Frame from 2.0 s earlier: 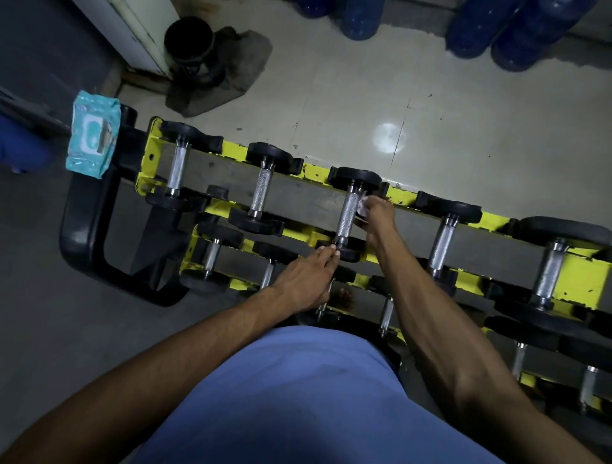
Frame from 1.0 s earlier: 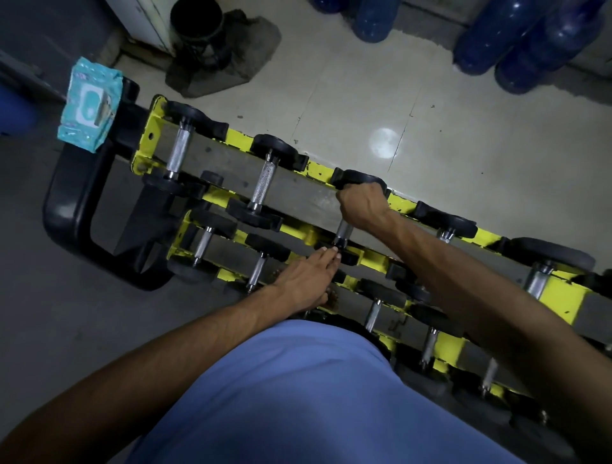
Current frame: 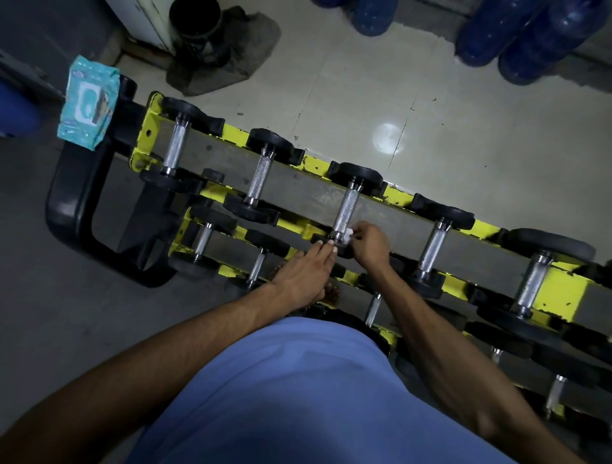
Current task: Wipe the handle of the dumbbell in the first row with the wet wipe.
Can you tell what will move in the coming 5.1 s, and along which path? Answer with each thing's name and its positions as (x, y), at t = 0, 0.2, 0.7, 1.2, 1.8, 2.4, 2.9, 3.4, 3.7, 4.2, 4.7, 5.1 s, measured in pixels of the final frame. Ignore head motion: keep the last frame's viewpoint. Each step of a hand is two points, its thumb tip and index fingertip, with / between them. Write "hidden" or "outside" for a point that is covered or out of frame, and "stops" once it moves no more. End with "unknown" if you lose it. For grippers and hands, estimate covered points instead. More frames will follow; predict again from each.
small white wet wipe: (347, 234) (349, 228) (360, 205) (359, 196) hidden hidden hidden (335, 225) (351, 226) (358, 204) (359, 194) hidden
left hand: (319, 284)/(331, 243) (317, 284)/(332, 242) (317, 285)/(332, 243) (318, 285)/(332, 242) (318, 287)/(333, 242) (322, 287)/(326, 253) (324, 289)/(331, 246) (324, 282)/(335, 243) (319, 278)/(337, 242) (306, 276)/(333, 241) (307, 277)/(333, 241) (311, 280)/(335, 246)
right hand: (353, 240)/(348, 237) (350, 240)/(341, 235) (357, 213)/(356, 201) (361, 202)/(360, 197) (360, 197)/(351, 187) (331, 222)/(330, 219) (334, 236)/(331, 233) (339, 229)/(337, 224) (351, 229)/(350, 227) (355, 207)/(354, 195) (361, 195)/(360, 193) (343, 213)/(339, 205)

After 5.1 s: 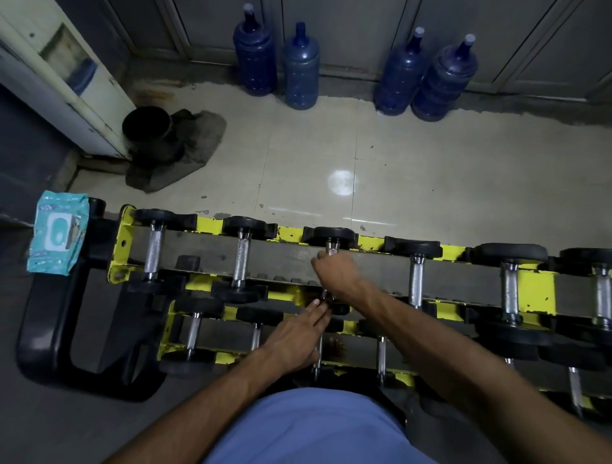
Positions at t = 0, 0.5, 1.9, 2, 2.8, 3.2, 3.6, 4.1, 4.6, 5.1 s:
small white wet wipe: hidden hidden (339, 261) (340, 251) hidden hidden (331, 294) (332, 284) hidden hidden
right hand: (328, 271)/(321, 264) (328, 265)/(325, 263) (334, 259)/(338, 251) (337, 254)/(342, 246) (334, 262)/(325, 259) (318, 290)/(315, 288) (336, 295)/(335, 293) (336, 277)/(340, 282) (336, 257)/(330, 254) (337, 254)/(335, 253)

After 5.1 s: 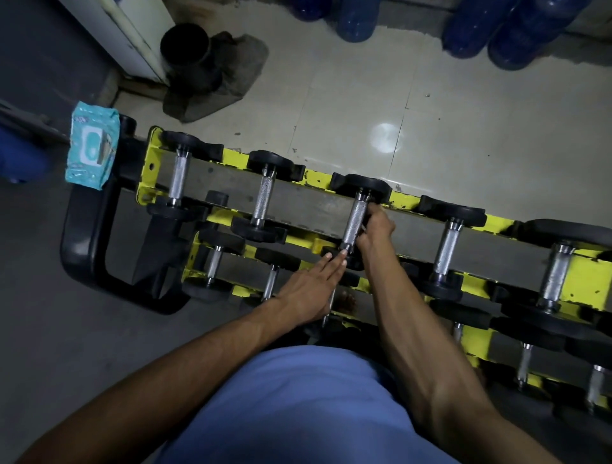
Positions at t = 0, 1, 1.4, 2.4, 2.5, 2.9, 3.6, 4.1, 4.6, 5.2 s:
small white wet wipe: hidden (350, 225) (352, 231) (355, 243) (356, 245) (346, 245) hidden hidden (368, 242) (446, 265)
left hand: (327, 298)/(344, 255) (323, 297)/(340, 254) (323, 297)/(339, 255) (319, 294)/(338, 254) (317, 292)/(338, 253) (318, 293)/(338, 253) (323, 304)/(331, 266) (319, 304)/(332, 262) (334, 296)/(345, 258) (428, 325)/(447, 287)
right hand: (364, 208)/(362, 206) (354, 232)/(357, 230) (347, 237)/(347, 231) (354, 245)/(351, 246) (356, 250)/(354, 250) (350, 248)/(350, 251) (337, 241)/(334, 237) (355, 246)/(348, 248) (373, 246)/(367, 236) (463, 265)/(445, 253)

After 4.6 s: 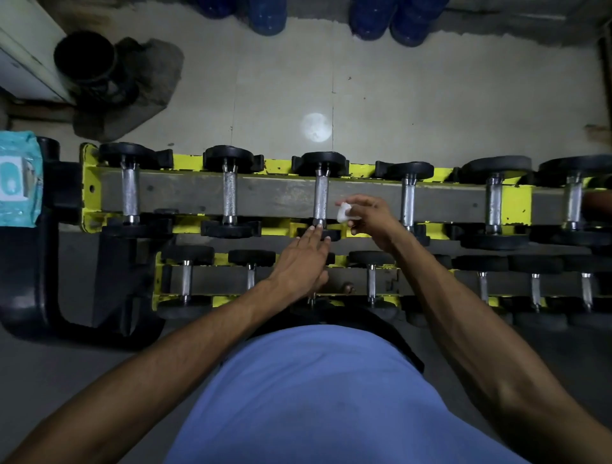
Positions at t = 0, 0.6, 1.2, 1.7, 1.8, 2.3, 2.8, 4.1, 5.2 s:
small white wet wipe: (343, 211) (412, 216) (412, 224) (412, 231) (415, 226) (415, 222) (407, 231) (412, 225) (418, 188)
left hand: (325, 268)/(326, 231) (412, 270)/(419, 234) (424, 280)/(418, 238) (421, 280)/(420, 237) (421, 280)/(420, 237) (420, 280)/(420, 236) (420, 280)/(417, 238) (421, 278)/(418, 237) (412, 279)/(417, 237)
right hand: (348, 214)/(340, 207) (426, 213)/(409, 206) (413, 225)/(403, 223) (417, 231)/(414, 227) (420, 227)/(420, 225) (417, 231)/(417, 233) (410, 228)/(413, 227) (419, 223)/(419, 219) (423, 190)/(419, 185)

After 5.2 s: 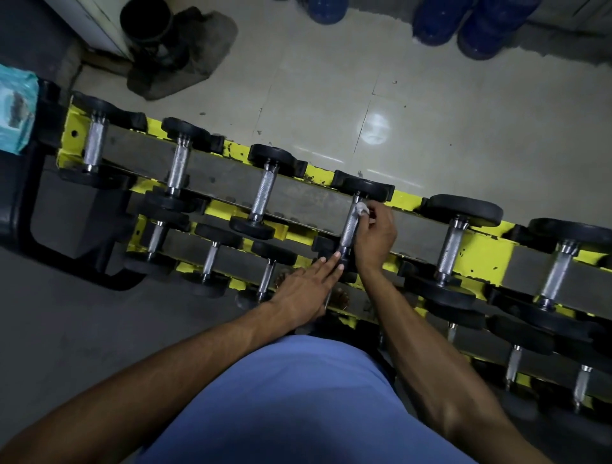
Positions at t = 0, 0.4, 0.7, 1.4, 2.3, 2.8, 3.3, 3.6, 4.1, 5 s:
small white wet wipe: (361, 209) hidden hidden hidden (363, 214) (354, 234) (352, 246) (362, 204) (344, 217) (338, 250)
right hand: (365, 212)/(364, 206) (359, 221)/(352, 203) (347, 220)/(344, 214) (358, 227)/(350, 221) (368, 208)/(355, 198) (354, 238)/(356, 243) (355, 245)/(352, 251) (368, 206)/(367, 210) (348, 232)/(343, 225) (339, 249)/(339, 246)

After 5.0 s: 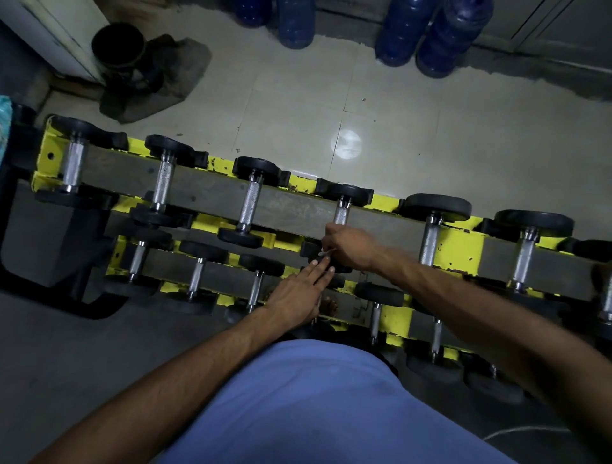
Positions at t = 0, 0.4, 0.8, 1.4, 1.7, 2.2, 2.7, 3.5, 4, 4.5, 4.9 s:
small white wet wipe: (326, 253) (348, 229) (347, 222) (340, 216) (329, 247) (332, 233) (341, 248) (344, 242) (341, 250) (335, 237) (331, 226)
left hand: (317, 299)/(332, 261) (314, 304)/(332, 261) (316, 304)/(333, 261) (313, 301)/(332, 261) (315, 302)/(333, 262) (322, 305)/(333, 262) (322, 303)/(333, 261) (317, 293)/(333, 260) (318, 292)/(333, 259) stops
right hand: (327, 251)/(327, 248) (348, 229)/(346, 233) (349, 214)/(338, 205) (344, 221)/(342, 215) (340, 249)/(325, 237) (337, 238)/(331, 235) (346, 254)/(348, 252) (346, 252)/(342, 253) (343, 251)/(340, 256) (350, 215)/(346, 207) (345, 231)/(331, 230)

